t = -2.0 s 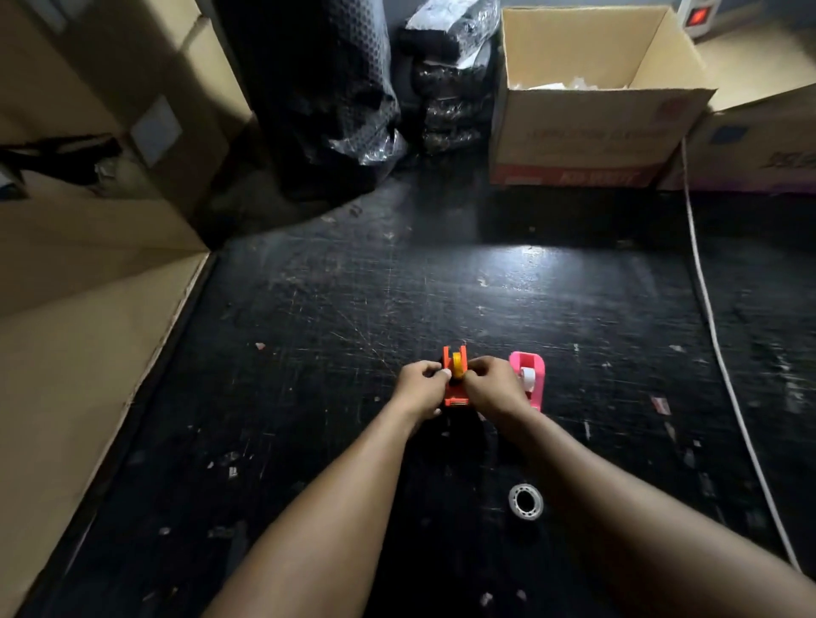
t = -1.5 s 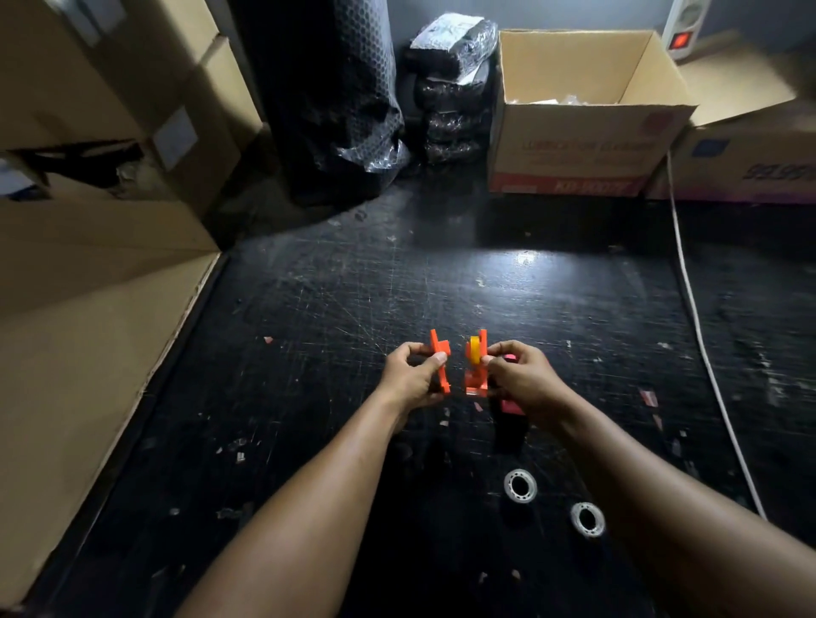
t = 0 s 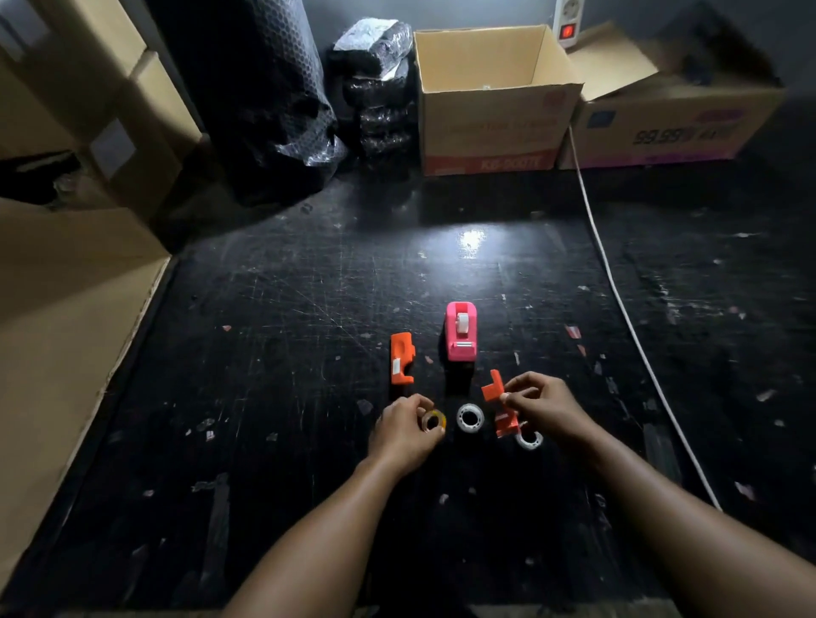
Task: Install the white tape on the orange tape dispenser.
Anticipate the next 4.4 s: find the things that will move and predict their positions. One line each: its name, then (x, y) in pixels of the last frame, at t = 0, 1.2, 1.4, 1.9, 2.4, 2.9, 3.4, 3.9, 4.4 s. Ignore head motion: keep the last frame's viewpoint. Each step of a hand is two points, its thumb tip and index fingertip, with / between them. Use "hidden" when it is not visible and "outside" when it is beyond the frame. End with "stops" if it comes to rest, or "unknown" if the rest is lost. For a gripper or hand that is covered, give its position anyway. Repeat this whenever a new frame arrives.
orange tape dispenser body half with cutter: (501, 403) (510, 418) (511, 415) (484, 384) (456, 351) (456, 335) (453, 339) (431, 332) (425, 330)
orange tape dispenser side cover: (402, 358) (402, 358) (402, 358) (402, 358) (402, 355) (402, 352) (410, 336) (406, 323) (402, 322)
white tape roll: (471, 418) (470, 418) (470, 411) (468, 364) (448, 337) (450, 322) (448, 325) (427, 317) (420, 316)
left hand: (444, 428)/(434, 411) (482, 432)/(468, 399) (480, 421)/(469, 397) (479, 372)/(470, 360) (447, 322)/(442, 337) (414, 344)/(394, 348) (418, 331)/(406, 329) (411, 319)/(404, 317) (408, 319)/(400, 318)
right hand: (502, 399)/(505, 396) (506, 410)/(509, 405) (507, 408)/(511, 404) (484, 373)/(483, 371) (457, 342)/(454, 340) (459, 330)/(457, 325) (456, 332)/(454, 332) (435, 324)/(432, 325) (428, 322)/(425, 322)

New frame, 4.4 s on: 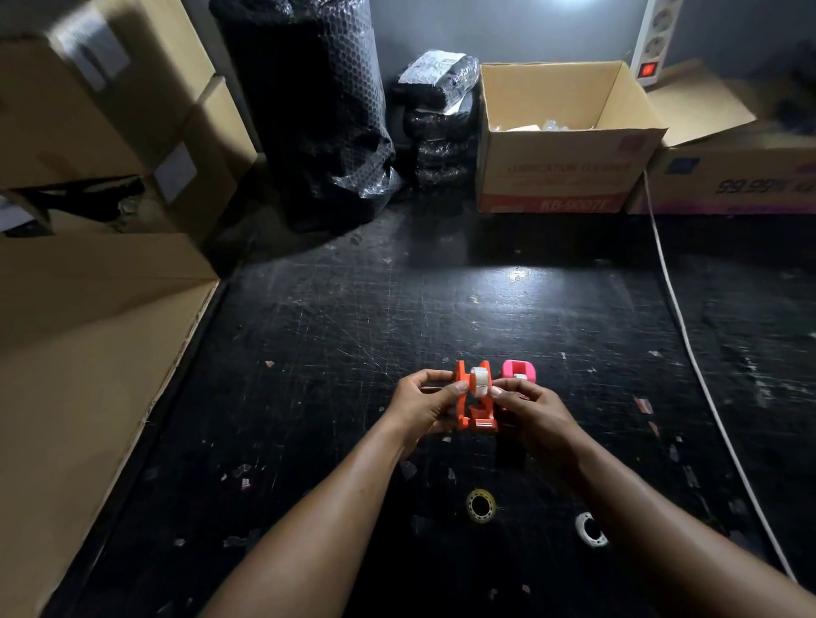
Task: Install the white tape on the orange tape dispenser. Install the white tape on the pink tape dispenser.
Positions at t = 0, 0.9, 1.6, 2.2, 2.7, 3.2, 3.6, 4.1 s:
orange tape dispenser body half with cutter: (486, 401) (469, 406) (472, 417) (474, 401) (470, 400) (465, 388) (461, 379) (461, 379)
white tape roll: (479, 382) (462, 388) (464, 382) (466, 389) (464, 388) (462, 383) stops
white tape roll: (520, 377) (520, 377) (520, 377) (520, 377) (520, 377) (520, 377) (529, 381) (542, 387)
pink tape dispenser: (519, 373) (519, 373) (519, 373) (519, 373) (519, 373) (519, 373) (523, 390) (522, 391)
left hand: (467, 387)/(456, 380) (449, 392)/(449, 385) (457, 396)/(459, 391) (454, 394)/(457, 393) (455, 402)/(461, 398) (486, 374)/(487, 368) (504, 385)/(511, 370) (535, 388)/(536, 385)
right hand: (490, 393)/(485, 390) (473, 391)/(468, 389) (468, 393)/(475, 391) (472, 456)/(473, 438) (475, 407)/(468, 398) (539, 398)/(541, 376) (521, 392)/(517, 367) (540, 396)/(538, 386)

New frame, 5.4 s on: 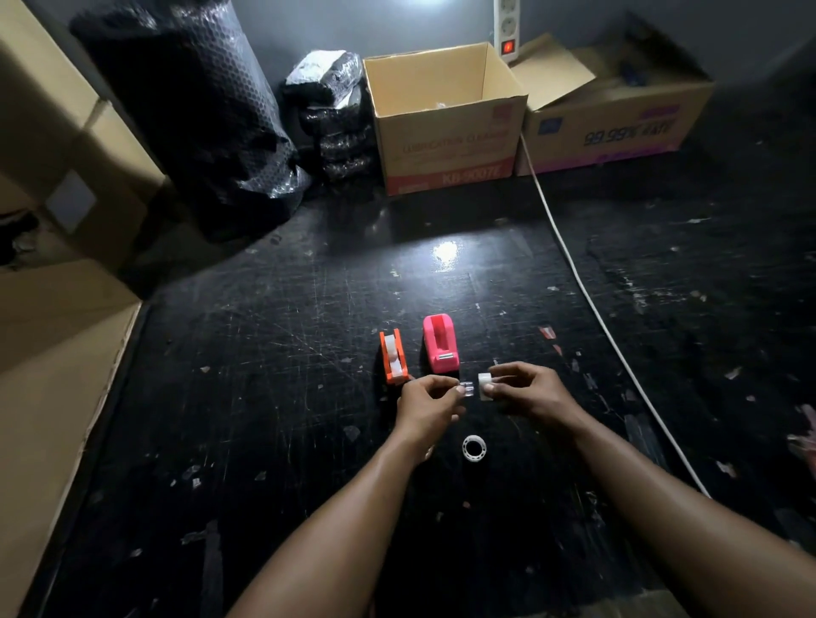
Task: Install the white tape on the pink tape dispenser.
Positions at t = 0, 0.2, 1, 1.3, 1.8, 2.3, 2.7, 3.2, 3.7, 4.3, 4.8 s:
white tape roll: (486, 386) (471, 368) (446, 328) (441, 327) (441, 326) (439, 323) (437, 322) (437, 326) (443, 330) stops
small white tape spindle: (467, 389) (461, 372) (441, 332) (437, 331) hidden hidden hidden hidden hidden hidden hidden
left hand: (464, 387)/(463, 385) (459, 369)/(460, 367) (437, 332)/(441, 326) (426, 341)/(436, 328) (432, 342)/(441, 327) (432, 343)/(439, 323) (433, 345)/(439, 324) (433, 350)/(441, 326) (439, 350)/(451, 336) (434, 353)/(450, 336) (433, 349)/(439, 321)
right hand: (484, 391)/(486, 377) (472, 376)/(474, 360) (443, 334)/(447, 324) (436, 327)/(442, 318) (439, 329)/(442, 320) (438, 324)/(442, 317) (440, 327)/(439, 316) (441, 329)/(440, 318) (445, 331)/(446, 327) (445, 331)/(445, 325) (442, 342)/(443, 338)

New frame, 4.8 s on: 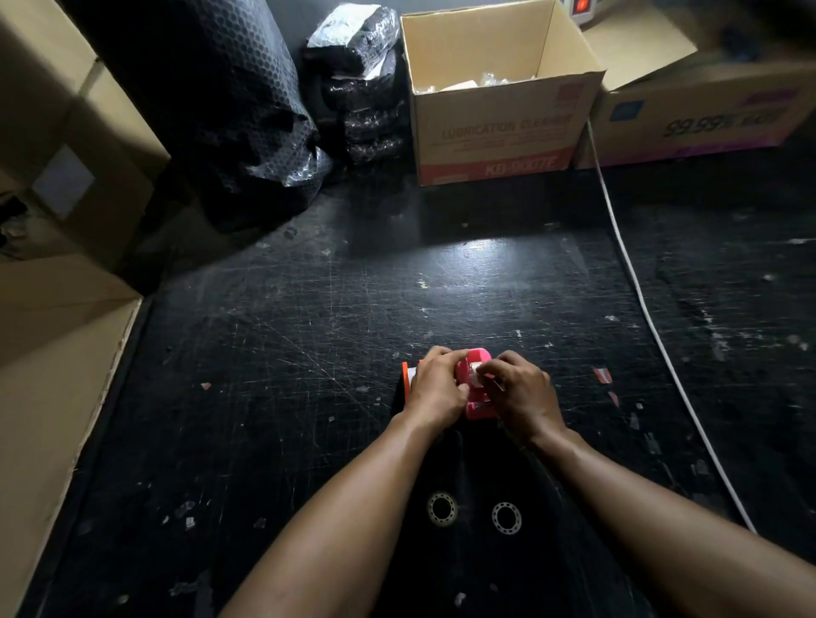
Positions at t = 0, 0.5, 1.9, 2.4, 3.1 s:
orange tape dispenser body half with cutter: (423, 370) (423, 370) (423, 370) (423, 370) (429, 396)
left hand: (464, 390)/(473, 355) (469, 386)/(476, 364) (467, 396)/(465, 362) (465, 404)/(469, 382) (408, 406)/(416, 380)
right hand: (476, 384)/(477, 377) (488, 404)/(492, 397) (502, 400)/(504, 381) (494, 405)/(490, 383) (483, 389)/(480, 354)

